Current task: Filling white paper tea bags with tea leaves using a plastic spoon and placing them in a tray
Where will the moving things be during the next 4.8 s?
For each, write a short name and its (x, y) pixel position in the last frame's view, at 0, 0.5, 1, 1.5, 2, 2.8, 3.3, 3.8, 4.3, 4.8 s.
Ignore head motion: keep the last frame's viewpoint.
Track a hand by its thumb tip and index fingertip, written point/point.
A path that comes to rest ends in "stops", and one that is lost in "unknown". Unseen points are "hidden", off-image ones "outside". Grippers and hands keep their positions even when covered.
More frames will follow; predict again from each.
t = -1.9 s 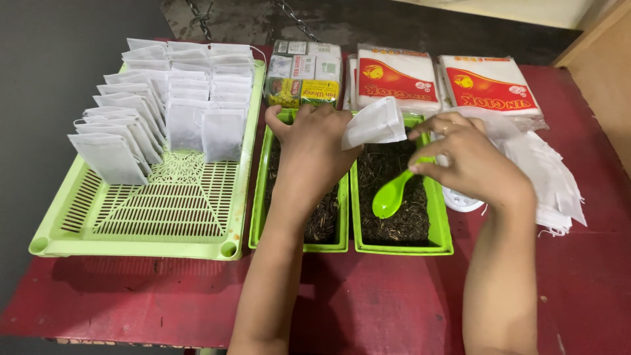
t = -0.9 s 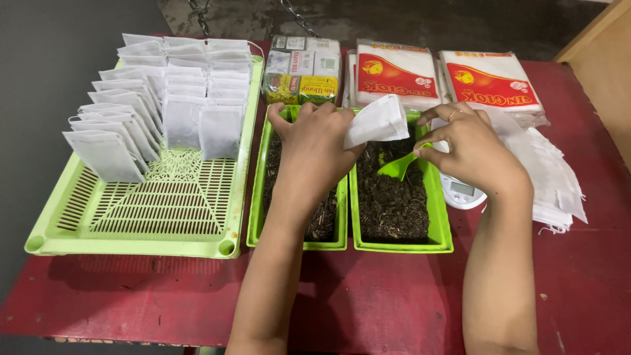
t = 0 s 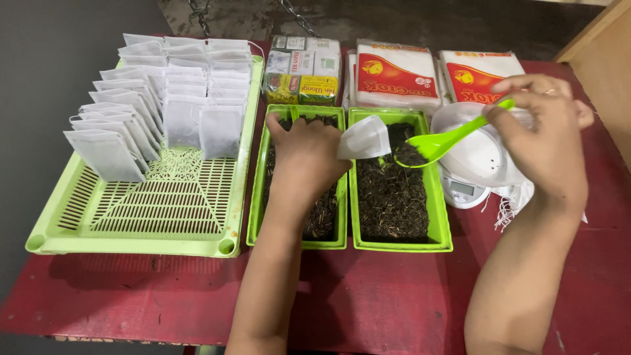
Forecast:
white paper tea bag: (365, 139) (376, 147) (382, 138) (384, 134) (382, 129) (391, 118) (398, 115) (397, 121) (411, 113) (418, 85)
green plastic spoon: (449, 138) (457, 121) (452, 110) (463, 92) (421, 139) (410, 163) stops
left hand: (335, 154)/(330, 160) (358, 177)/(346, 159) (374, 167)/(354, 153) (375, 162)/(353, 155) (369, 158)/(351, 152) (383, 150)/(362, 142) (380, 132)/(368, 126) (379, 127)/(377, 121) (397, 159)/(391, 132) (400, 146)/(376, 134)
right hand: (489, 110)/(491, 118) (499, 94)/(499, 105) (500, 92)/(492, 102) (523, 96)/(517, 89) (440, 123)/(444, 121) (407, 137)/(403, 114) (430, 105)/(429, 109) (417, 110)/(422, 111) (453, 100)/(453, 105) (415, 131)/(415, 113)

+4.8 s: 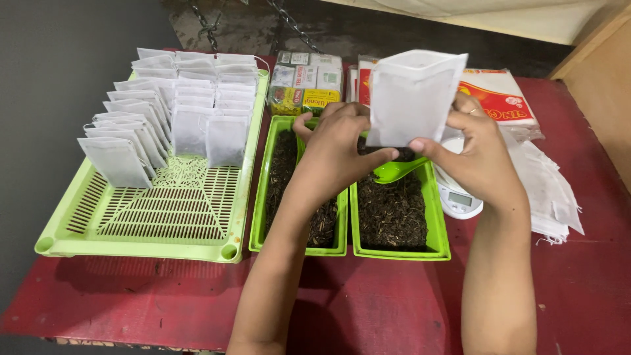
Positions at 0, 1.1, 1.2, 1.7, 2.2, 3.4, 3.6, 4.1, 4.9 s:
white paper tea bag: (414, 100) (422, 105) (427, 102) (415, 107) (417, 118) (413, 151) (411, 152) (410, 150) (401, 141)
left hand: (398, 156)/(375, 144) (409, 155)/(374, 147) (404, 143)/(364, 150) (400, 148)/(382, 153) (399, 160)/(389, 126) (404, 139)/(400, 134) (401, 139)/(398, 134) (401, 143)/(385, 113) (396, 132)/(390, 126)
right hand: (412, 143)/(412, 126) (409, 145)/(407, 142) (415, 140)/(415, 135) (411, 147)/(408, 141) (412, 142)/(414, 143) (416, 143)/(414, 128) (461, 115)/(417, 117) (429, 128)/(429, 124) (423, 134)/(423, 112)

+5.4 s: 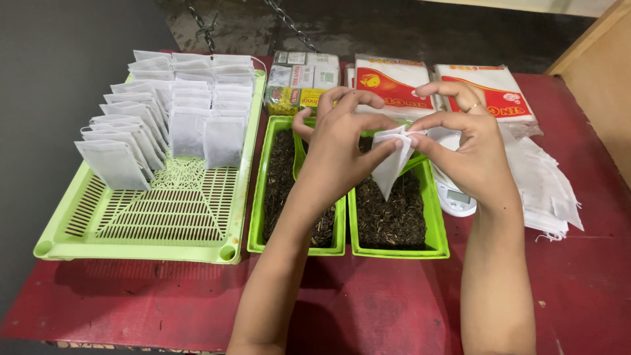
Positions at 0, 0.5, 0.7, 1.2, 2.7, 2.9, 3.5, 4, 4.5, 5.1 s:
white paper tea bag: (391, 158) (391, 165) (394, 149) (403, 139) (398, 133) (399, 133) (399, 135) (398, 136) (385, 133) (380, 137)
green plastic spoon: (413, 163) (413, 163) (413, 163) (413, 163) (382, 166) (385, 164) (386, 168) (395, 165) (447, 128) (470, 115)
left hand: (400, 144)/(399, 134) (400, 140)/(391, 146) (417, 182)/(387, 136) (391, 176)/(369, 159) (370, 162)/(361, 142) (370, 162)/(361, 141) (369, 163)/(362, 143) (370, 162)/(357, 150) (358, 153)/(344, 148) (355, 158)/(339, 148)
right hand: (406, 135)/(408, 132) (406, 139)/(405, 138) (419, 129)/(420, 123) (440, 118)/(430, 106) (411, 141)/(408, 125) (424, 156)/(423, 147) (414, 160)/(409, 145) (432, 137)/(425, 135) (492, 101)/(484, 107) (532, 95)/(527, 113)

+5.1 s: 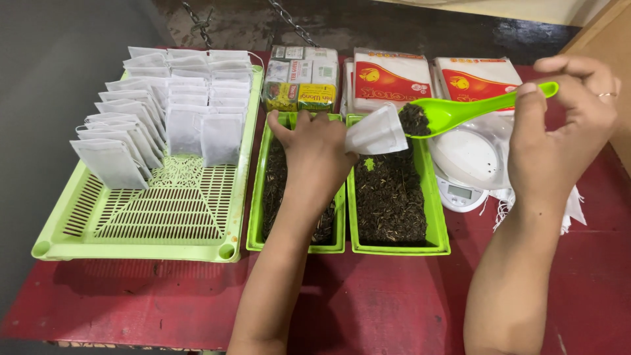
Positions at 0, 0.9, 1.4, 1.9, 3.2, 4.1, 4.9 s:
white paper tea bag: (379, 132) (378, 120) (374, 115) (375, 108) (390, 131) (407, 99) (418, 95)
green plastic spoon: (470, 108) (456, 80) (403, 140) (397, 167) stops
left hand: (353, 154)/(337, 144) (370, 156)/(346, 143) (366, 150)/(347, 136) (372, 142)/(348, 131) (387, 130)/(377, 148) (396, 139)/(385, 137) (401, 146)/(372, 143)
right hand: (533, 88)/(529, 106) (529, 89)/(514, 76) (424, 128)/(426, 127) (421, 132)/(425, 127) (403, 130)/(402, 130) (402, 143)/(405, 132) (403, 141)/(406, 136)

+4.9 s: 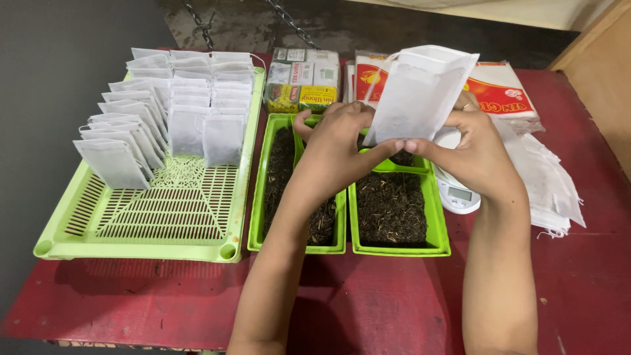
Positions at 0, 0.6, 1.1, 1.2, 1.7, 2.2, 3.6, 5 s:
white paper tea bag: (419, 97) (424, 122) (425, 121) (423, 120) (422, 116) (423, 117) (419, 120) (407, 148)
left hand: (402, 148)/(373, 144) (399, 162)/(385, 159) (408, 147)/(394, 150) (406, 146)/(390, 155) (413, 163)/(389, 161) (409, 155)/(391, 152) (403, 132)/(381, 142) (397, 130)/(397, 126)
right hand: (404, 142)/(407, 137) (405, 138)/(408, 111) (407, 136)/(408, 132) (410, 134)/(409, 138) (416, 125)/(419, 126) (410, 136)/(407, 119) (409, 129)/(408, 127) (436, 122)/(406, 119)

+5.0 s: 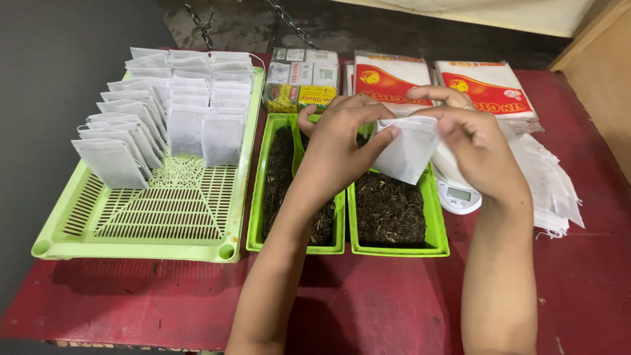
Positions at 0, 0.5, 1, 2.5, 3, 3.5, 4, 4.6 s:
white paper tea bag: (406, 148) (399, 153) (403, 151) (391, 160) (399, 149) (398, 132) stops
left hand: (396, 130)/(396, 126) (400, 135)/(399, 122) (411, 147)/(410, 130) (401, 143)/(394, 143) (406, 191)/(391, 142) (374, 173)/(363, 146) (372, 168)/(366, 143) (375, 170)/(368, 144)
right hand: (435, 122)/(405, 119) (411, 134)/(411, 127) (407, 135)/(408, 126) (407, 141)/(407, 131) (418, 133)/(424, 124) (423, 154)/(424, 132) (419, 163)/(430, 153) (405, 129)/(409, 116)

